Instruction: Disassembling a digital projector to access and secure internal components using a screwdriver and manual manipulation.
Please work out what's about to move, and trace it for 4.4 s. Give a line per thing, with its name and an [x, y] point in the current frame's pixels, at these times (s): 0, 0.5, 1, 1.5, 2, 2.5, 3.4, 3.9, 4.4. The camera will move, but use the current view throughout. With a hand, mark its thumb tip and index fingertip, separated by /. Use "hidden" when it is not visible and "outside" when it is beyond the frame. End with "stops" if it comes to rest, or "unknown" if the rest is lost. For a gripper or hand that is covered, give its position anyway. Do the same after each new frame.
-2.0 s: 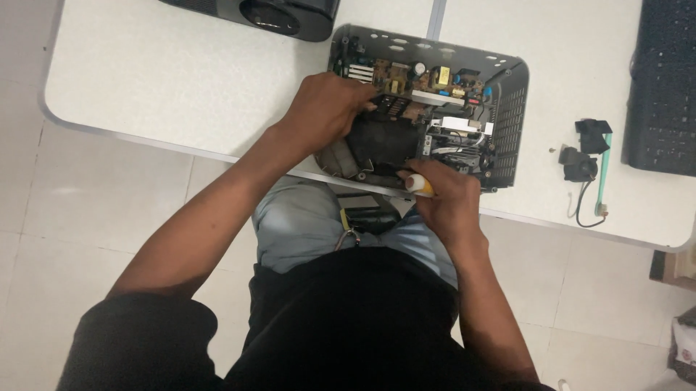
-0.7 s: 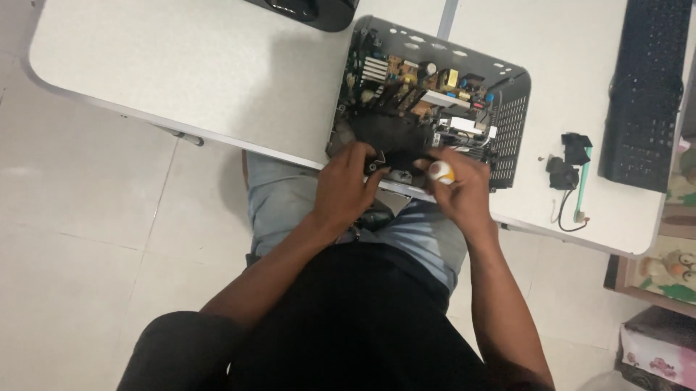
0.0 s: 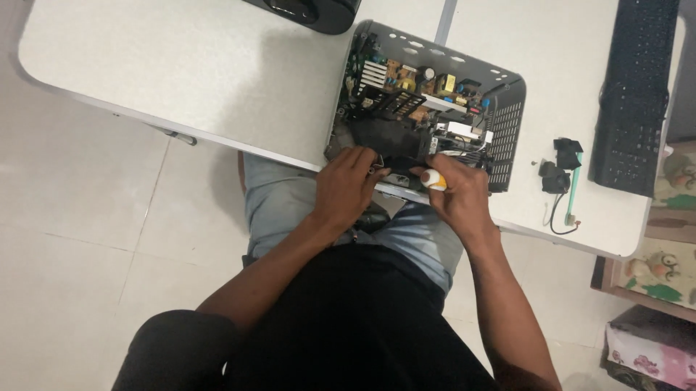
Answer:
left hand: [386, 167]/[376, 160] [386, 163]/[373, 167] [381, 169]/[371, 161] [376, 167]/[369, 162] [371, 161]/[364, 136] [345, 108]/[362, 95] [353, 106]/[362, 102] [351, 104]/[364, 105] [366, 114]/[373, 98]
right hand: [422, 172]/[425, 168] [415, 175]/[421, 168] [426, 176]/[424, 162] [410, 182]/[415, 170] [417, 178]/[416, 173] [439, 184]/[419, 169] [426, 179]/[417, 167] [436, 189]/[420, 179] [441, 189]/[417, 176]

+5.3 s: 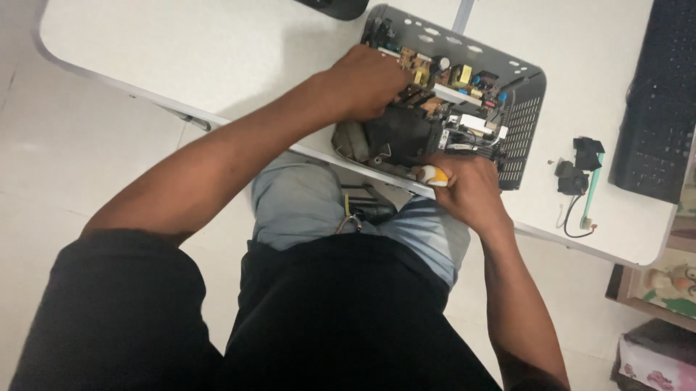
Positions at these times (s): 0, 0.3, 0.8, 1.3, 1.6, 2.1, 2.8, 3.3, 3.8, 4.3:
open gray projector chassis: [438, 102] [439, 99] [441, 101] [442, 95] [446, 94] [454, 107] [439, 117] [466, 87] outside outside
orange and white screwdriver: [434, 176] [427, 173] [439, 176] [426, 170] [424, 172] [503, 203] [502, 218] [525, 179] [545, 85] [565, 114]
left hand: [382, 93]/[397, 85] [383, 98]/[391, 92] [397, 93]/[394, 86] [385, 99]/[384, 98] [393, 99]/[389, 93] [393, 92]/[373, 36] [350, 110]/[350, 97] [389, 62]/[376, 63] outside outside
right hand: [437, 176]/[421, 172] [442, 185]/[424, 171] [441, 172]/[427, 172] [436, 176]/[428, 170] [434, 185]/[423, 165] [471, 182]/[495, 166] [494, 196]/[502, 195] [514, 166]/[527, 162] [536, 79]/[548, 87] [561, 101]/[574, 97]

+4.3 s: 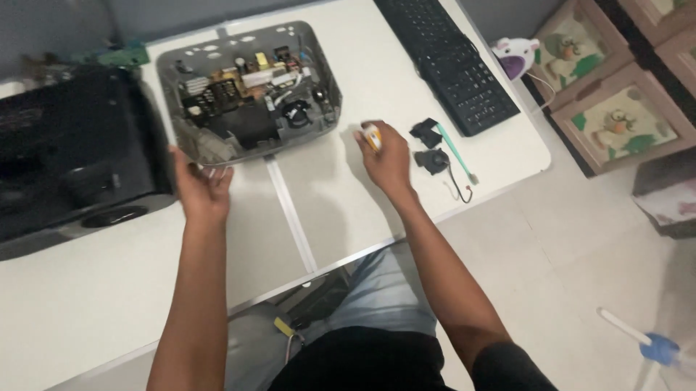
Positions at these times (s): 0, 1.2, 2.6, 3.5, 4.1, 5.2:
orange and white screwdriver: [372, 137] [450, 233] [424, 135] [375, 255] [339, 182] [353, 220]
black blower fan with wire: [433, 162] [447, 202] [299, 257] [264, 263] [290, 193] [304, 203]
black plastic duct piece: [426, 133] [426, 133] [415, 132] [350, 237] [321, 195] [337, 227]
left hand: [173, 142]/[196, 153] [397, 164]/[396, 169] [281, 263]/[287, 267] [249, 263]/[253, 265] [241, 194]/[238, 194] [292, 212]/[288, 196]
right hand: [360, 133]/[367, 123] [469, 196]/[434, 184] [413, 143]/[425, 127] [358, 236]/[342, 216] [309, 185]/[311, 190] [325, 197]/[329, 207]

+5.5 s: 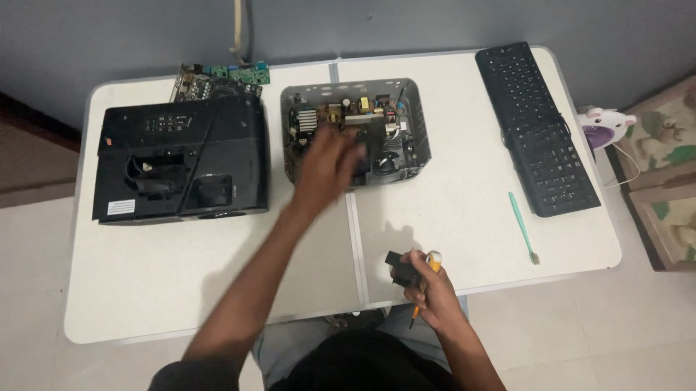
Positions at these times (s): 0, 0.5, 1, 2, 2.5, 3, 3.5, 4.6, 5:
orange and white screwdriver: [428, 280] [432, 285] [419, 136] [407, 241] [396, 242] [386, 265] [381, 273] [384, 267] [384, 267]
black blower fan with wire: [368, 141] [382, 100] [380, 108] stops
black plastic duct piece: [403, 269] [404, 277] [399, 133] hidden hidden hidden hidden hidden hidden
small metal screw: hidden hidden hidden [307, 233] [329, 243] [333, 252] [343, 246] stops
left hand: [360, 152]/[355, 148] [371, 87]/[360, 96] [316, 201]/[319, 192] [312, 237]/[319, 240] [322, 241]/[329, 241] [326, 248]/[331, 248] [337, 242]/[343, 240] [344, 241]/[349, 237] [343, 240]/[347, 237]
right hand: [414, 252]/[407, 264] [410, 277]/[405, 267] [389, 139]/[401, 127] [449, 238]/[426, 223] [437, 246]/[415, 228] [385, 273]/[395, 256] [383, 284]/[387, 271] [390, 271]/[390, 262] [386, 271]/[387, 261]

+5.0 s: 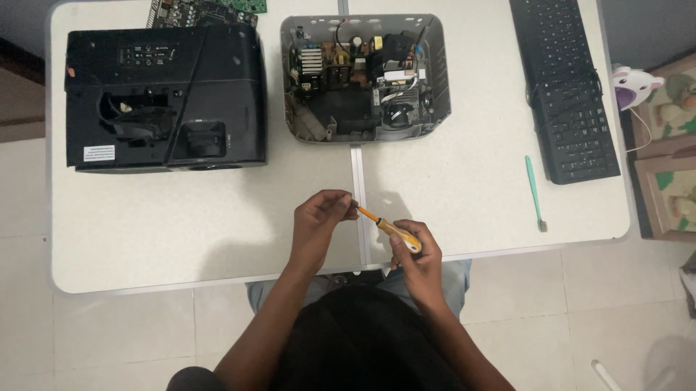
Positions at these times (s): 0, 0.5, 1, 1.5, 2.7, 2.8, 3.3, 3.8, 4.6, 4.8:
open gray projector chassis: [364, 79] [364, 79] [364, 79] [364, 79] [364, 79] [364, 79] [364, 79] [363, 79] [367, 80] [362, 96]
orange and white screwdriver: [390, 229] [389, 230] [382, 230] [382, 229] [464, 146] [452, 152] [420, 162] [435, 193] [453, 206] [466, 209]
small metal screw: [353, 203] [353, 204] [348, 201] [346, 198] hidden hidden hidden [390, 155] [411, 165] [426, 167]
left hand: [348, 200]/[353, 196] [349, 201]/[353, 196] [343, 197]/[348, 193] [340, 193]/[347, 189] [341, 212]/[337, 202] [340, 210]/[337, 202] [317, 176]/[296, 161] [326, 134]/[328, 134] [348, 141]/[350, 143] [346, 155]/[347, 157]
right hand: [393, 234]/[394, 224] [398, 236]/[394, 228] [390, 238]/[385, 228] [390, 236]/[386, 224] [472, 156]/[475, 148] [461, 161]/[465, 152] [430, 170]/[437, 161] [447, 201]/[449, 193] [466, 214]/[466, 208] [478, 217]/[479, 211]

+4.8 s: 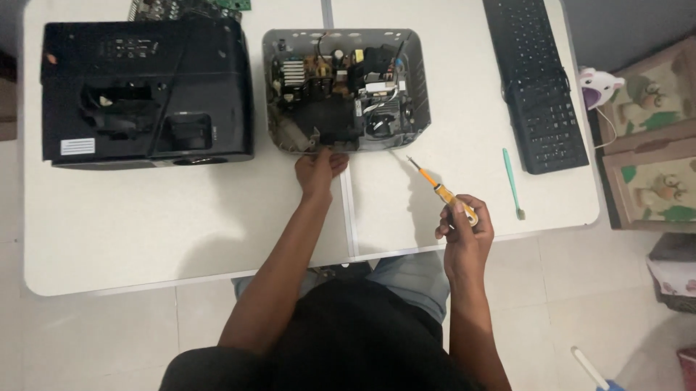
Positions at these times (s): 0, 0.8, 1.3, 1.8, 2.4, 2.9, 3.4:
open gray projector chassis: [346, 91] [338, 183] stops
orange and white screwdriver: [448, 197] [460, 193] [456, 174] [409, 161] [324, 142] [308, 138] [308, 137]
left hand: [332, 150]/[333, 152] [326, 240]/[326, 243] [339, 263]/[338, 261] [261, 252]/[257, 253] [231, 228]/[230, 225] stops
right hand: [459, 203]/[460, 198] [476, 189]/[474, 188] [473, 172]/[471, 174] [422, 157]/[431, 156] [322, 142]/[332, 130] [304, 140]/[309, 127] [301, 139]/[312, 128]

